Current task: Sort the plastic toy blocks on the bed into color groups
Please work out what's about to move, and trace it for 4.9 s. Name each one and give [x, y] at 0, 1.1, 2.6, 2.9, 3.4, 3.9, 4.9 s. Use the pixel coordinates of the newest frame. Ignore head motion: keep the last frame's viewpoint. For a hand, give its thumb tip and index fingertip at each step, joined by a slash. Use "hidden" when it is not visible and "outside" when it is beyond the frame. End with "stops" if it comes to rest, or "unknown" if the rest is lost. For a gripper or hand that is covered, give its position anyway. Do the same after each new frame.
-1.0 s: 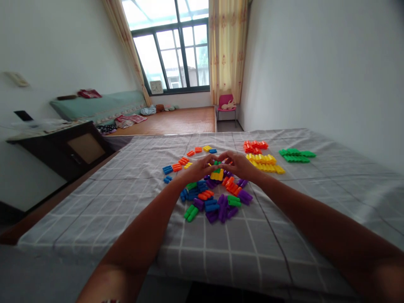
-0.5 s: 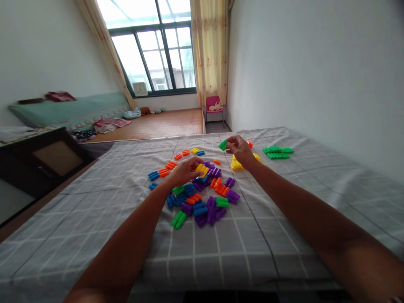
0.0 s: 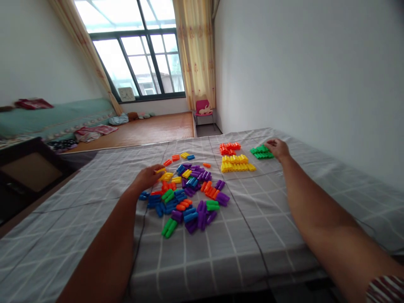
green toy block: [168, 196] [170, 191] [272, 146] [270, 151] hidden hidden hidden
left hand: [164, 172]/[165, 169] [168, 194]/[171, 187] [151, 164]/[151, 162] [150, 165]/[150, 163] [150, 164]/[150, 162] [166, 194]/[171, 190] [191, 183]/[193, 173]
right hand: [265, 144]/[268, 144] [252, 142]/[253, 143] [267, 147]/[271, 149] [268, 150]/[272, 152] [269, 148]/[272, 151] [268, 142]/[268, 143] [200, 176]/[196, 172]

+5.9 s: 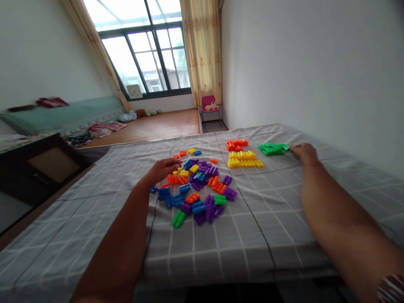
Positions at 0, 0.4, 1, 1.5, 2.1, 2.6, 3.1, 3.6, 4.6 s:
green toy block: hidden hidden hidden [200, 172] [206, 173] [207, 172] [288, 139] [279, 147] hidden
left hand: [181, 168]/[181, 166] [197, 180]/[200, 174] [198, 178]/[202, 172] [199, 179]/[199, 177] [201, 176]/[200, 176] [200, 175]/[201, 176] [195, 172]/[197, 171] [193, 171]/[194, 171] [194, 194]/[195, 187]
right hand: [287, 149]/[291, 151] [285, 150]/[288, 150] [286, 142]/[286, 141] [281, 141]/[280, 139] [243, 139]/[241, 138] [210, 170]/[208, 169] [292, 138]/[294, 138] [283, 144]/[282, 144] [285, 140]/[284, 138]

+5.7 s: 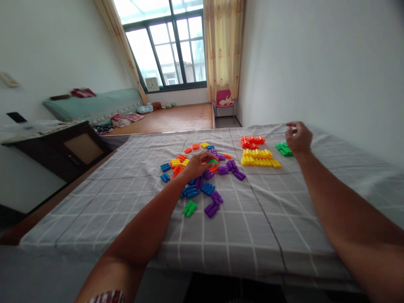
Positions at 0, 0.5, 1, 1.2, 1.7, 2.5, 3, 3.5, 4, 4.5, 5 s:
green toy block: [213, 162] [223, 156] [281, 151] [306, 149] hidden hidden hidden hidden hidden hidden hidden
green toy block: [190, 209] [190, 209] [190, 209] [190, 209] [190, 209] [199, 182] [239, 151] [315, 141] [312, 151] hidden hidden
left hand: [214, 165]/[215, 160] [218, 163]/[215, 158] [213, 161]/[213, 159] [211, 164]/[211, 162] [210, 174]/[212, 174] [201, 189]/[204, 184] [237, 155]/[236, 148] [223, 157]/[225, 152] [230, 190]/[233, 189] [203, 166]/[205, 164] [191, 158]/[195, 159]
right hand: [287, 130]/[284, 126] [228, 157]/[223, 155] unknown

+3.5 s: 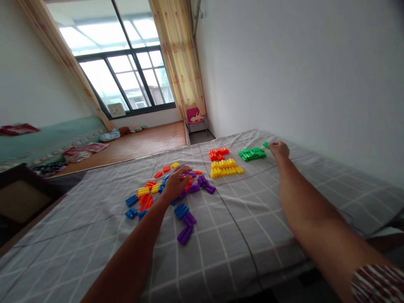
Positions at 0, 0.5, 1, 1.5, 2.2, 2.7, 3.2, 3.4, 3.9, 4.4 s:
green toy block: [266, 145] [267, 153] hidden hidden hidden hidden hidden hidden hidden hidden
purple toy block: hidden hidden hidden hidden hidden hidden hidden hidden [196, 186] [230, 181]
left hand: [191, 177]/[193, 172] [199, 210]/[203, 208] [173, 190]/[176, 187] [161, 184]/[166, 184] [148, 185]/[153, 188] [149, 185]/[154, 190] [150, 185]/[154, 191] [148, 184]/[153, 188] [144, 182]/[150, 184] [143, 183]/[147, 182]
right hand: [267, 145]/[269, 145] [270, 151]/[272, 152] [275, 149]/[275, 149] unknown

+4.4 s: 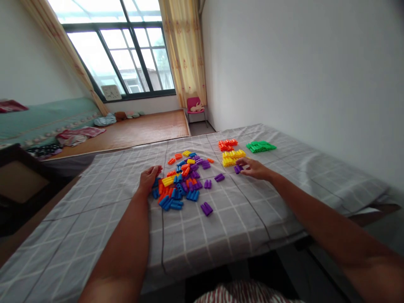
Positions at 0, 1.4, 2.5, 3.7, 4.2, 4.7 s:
purple toy block: [238, 169] [244, 172] [268, 159] hidden [267, 160] [267, 160]
right hand: [239, 172]/[234, 164] [262, 167]/[261, 165] [265, 164]/[267, 156] [251, 159]/[249, 154] [194, 176]/[196, 172] [223, 165]/[226, 162]

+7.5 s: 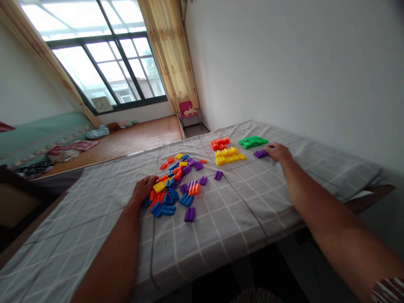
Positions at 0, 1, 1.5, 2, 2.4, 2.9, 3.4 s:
orange toy block: [194, 189] [197, 160] [199, 185] stops
orange toy block: hidden hidden hidden hidden hidden [185, 173] [191, 189]
right hand: [266, 148]/[267, 146] [192, 169]/[194, 166] [196, 168]/[194, 164] [194, 166]/[193, 162] [177, 172]/[176, 171] [183, 168]/[187, 169] [193, 173]/[184, 171]

